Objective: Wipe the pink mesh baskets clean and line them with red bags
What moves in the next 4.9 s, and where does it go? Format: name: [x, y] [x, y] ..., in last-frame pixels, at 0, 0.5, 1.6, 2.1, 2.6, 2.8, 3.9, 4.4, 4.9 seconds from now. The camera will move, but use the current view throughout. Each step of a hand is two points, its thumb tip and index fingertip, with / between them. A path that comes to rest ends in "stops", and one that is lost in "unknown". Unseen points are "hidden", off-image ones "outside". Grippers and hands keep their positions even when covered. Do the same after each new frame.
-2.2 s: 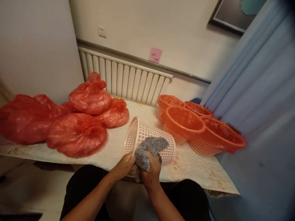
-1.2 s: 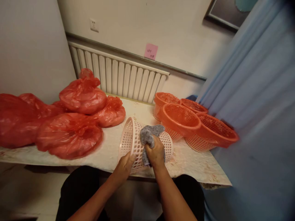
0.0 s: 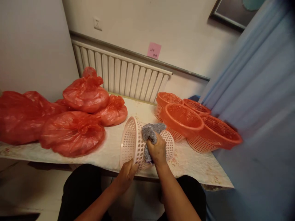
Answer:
gray cleaning cloth: [151, 136] [174, 150] [148, 142] [176, 146] [149, 146] [145, 138] [174, 150] [148, 150] [148, 140]
left hand: [139, 162]/[144, 159] [139, 165]/[145, 159] [142, 162]/[146, 160] [142, 160]/[147, 157] [141, 166]/[146, 158] [138, 173]/[143, 165] [139, 159]/[145, 158] [139, 167]/[143, 165] [141, 169]/[142, 169]
right hand: [150, 140]/[148, 135] [173, 148]/[173, 147] [147, 147]/[144, 140] [174, 143]/[174, 143] [145, 155]/[144, 146] [145, 143]/[142, 135] [174, 147]/[174, 148] [143, 159]/[143, 150] [146, 148]/[143, 141]

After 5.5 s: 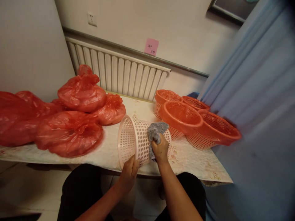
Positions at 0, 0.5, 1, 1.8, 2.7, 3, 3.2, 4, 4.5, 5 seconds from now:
pink mesh basket: [142, 142] [143, 141] [143, 142] [144, 145] [143, 142] [143, 142] [144, 142] [144, 143] [141, 139] [136, 136]
gray cleaning cloth: [156, 135] [168, 147] [145, 138] [161, 135] [144, 145] [143, 134] [144, 135] [174, 142] [144, 145] [140, 129]
left hand: [140, 158]/[144, 158] [138, 156]/[143, 152] [139, 166]/[144, 158] [141, 162]/[146, 160] [135, 159]/[141, 155] [134, 165]/[141, 158] [135, 166]/[142, 159] [137, 155]/[142, 152] [133, 153]/[140, 154] [130, 159]/[138, 156]
right hand: [155, 140]/[153, 136] [166, 147]/[167, 146] [142, 146]/[140, 137] [159, 138]/[157, 135] [140, 153]/[139, 144] [142, 138]/[139, 132] [143, 139]/[140, 134] [172, 141]/[172, 140] [139, 152]/[139, 145] [139, 134]/[137, 127]

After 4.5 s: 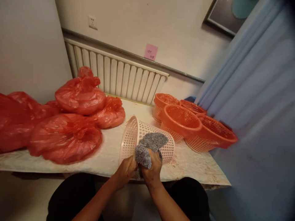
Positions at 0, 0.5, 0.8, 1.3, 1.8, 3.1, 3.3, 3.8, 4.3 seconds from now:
pink mesh basket: [145, 143] [139, 140] [137, 139] [134, 137] [136, 136] [136, 138] stops
gray cleaning cloth: [149, 149] [144, 133] [144, 135] [142, 132] [156, 132] [142, 129] [143, 131] [148, 131] [168, 146]
left hand: [138, 158]/[144, 159] [134, 165]/[141, 161] [133, 164]/[136, 164] [134, 160]/[140, 152] [133, 159]/[142, 152] [130, 166]/[138, 161] [133, 166]/[141, 154] [132, 164]/[141, 156] [131, 165]/[142, 156]
right hand: [144, 157]/[144, 149] [143, 139]/[141, 131] [142, 140]/[140, 134] [140, 137]/[138, 133] [154, 135]/[154, 134] [140, 133]/[138, 129] [141, 136]/[138, 132] [147, 136]/[145, 134] [165, 145]/[167, 147]

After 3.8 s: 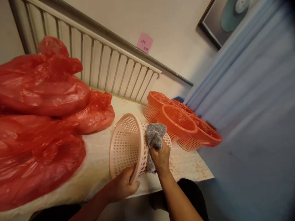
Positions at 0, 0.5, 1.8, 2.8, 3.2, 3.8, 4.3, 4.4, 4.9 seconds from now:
pink mesh basket: [137, 147] [138, 147] [148, 150] [156, 155] [153, 156] [155, 160] [153, 157] [153, 157] [158, 159]
gray cleaning cloth: [155, 139] [172, 153] [154, 145] [166, 167] [161, 154] [162, 159] [162, 161] [163, 161] [169, 148]
left hand: [136, 184]/[146, 170] [135, 186]/[147, 170] [154, 179]/[153, 167] [162, 187]/[159, 171] [155, 199]/[157, 186] [162, 197]/[160, 178] [155, 199]/[157, 182] [156, 198]/[157, 183] [168, 193]/[162, 176]
right hand: [153, 146]/[151, 142] [170, 152]/[170, 153] [152, 155]/[149, 147] [164, 175]/[164, 165] [160, 165]/[156, 154] [160, 171]/[157, 159] [160, 171]/[157, 161] [160, 171]/[158, 161] [169, 154]/[166, 148]

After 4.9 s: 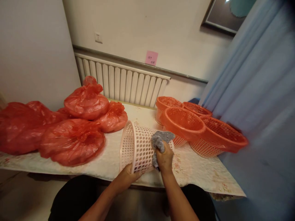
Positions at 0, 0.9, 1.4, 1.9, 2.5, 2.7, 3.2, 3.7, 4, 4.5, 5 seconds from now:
gray cleaning cloth: [160, 142] [144, 149] [144, 146] [170, 145] [149, 157] [145, 150] [173, 149] [164, 161] [142, 154] [163, 144] [166, 158]
left hand: [145, 172]/[149, 163] [140, 179]/[147, 170] [142, 178]/[146, 167] [144, 175]/[150, 161] [143, 174]/[148, 162] [140, 175]/[146, 163] [141, 178]/[149, 166] [142, 170]/[147, 160] [139, 175]/[145, 166] [136, 184]/[145, 177] [144, 176]/[149, 167]
right hand: [159, 148]/[157, 143] [142, 155]/[140, 147] [142, 154]/[140, 146] [168, 146]/[167, 144] [145, 166]/[145, 157] [141, 157]/[141, 149] [171, 149]/[172, 147] [160, 165]/[162, 158] [140, 161]/[137, 155] [162, 145]/[160, 142] [164, 159]/[164, 156]

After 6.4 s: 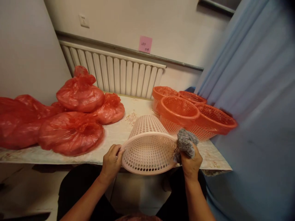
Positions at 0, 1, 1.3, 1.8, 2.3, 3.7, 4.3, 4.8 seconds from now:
pink mesh basket: [149, 144] [149, 141] [149, 139] [148, 139] [149, 139] stops
gray cleaning cloth: [186, 143] [155, 148] [141, 156] [144, 158] [141, 158] [144, 160] [145, 160] [142, 161]
left hand: [122, 149]/[124, 150] [132, 158]/[133, 163] [132, 157]/[132, 163] [129, 158]/[130, 163] [133, 155]/[133, 162] [137, 157]/[134, 164] [137, 155]/[135, 161] [135, 157]/[134, 163]
right hand: [181, 146]/[186, 141] [167, 141]/[163, 136] [137, 157]/[138, 152] [145, 172]/[139, 169] [133, 166]/[131, 161] [136, 169]/[137, 164] [140, 170]/[140, 166] [135, 170]/[134, 166]

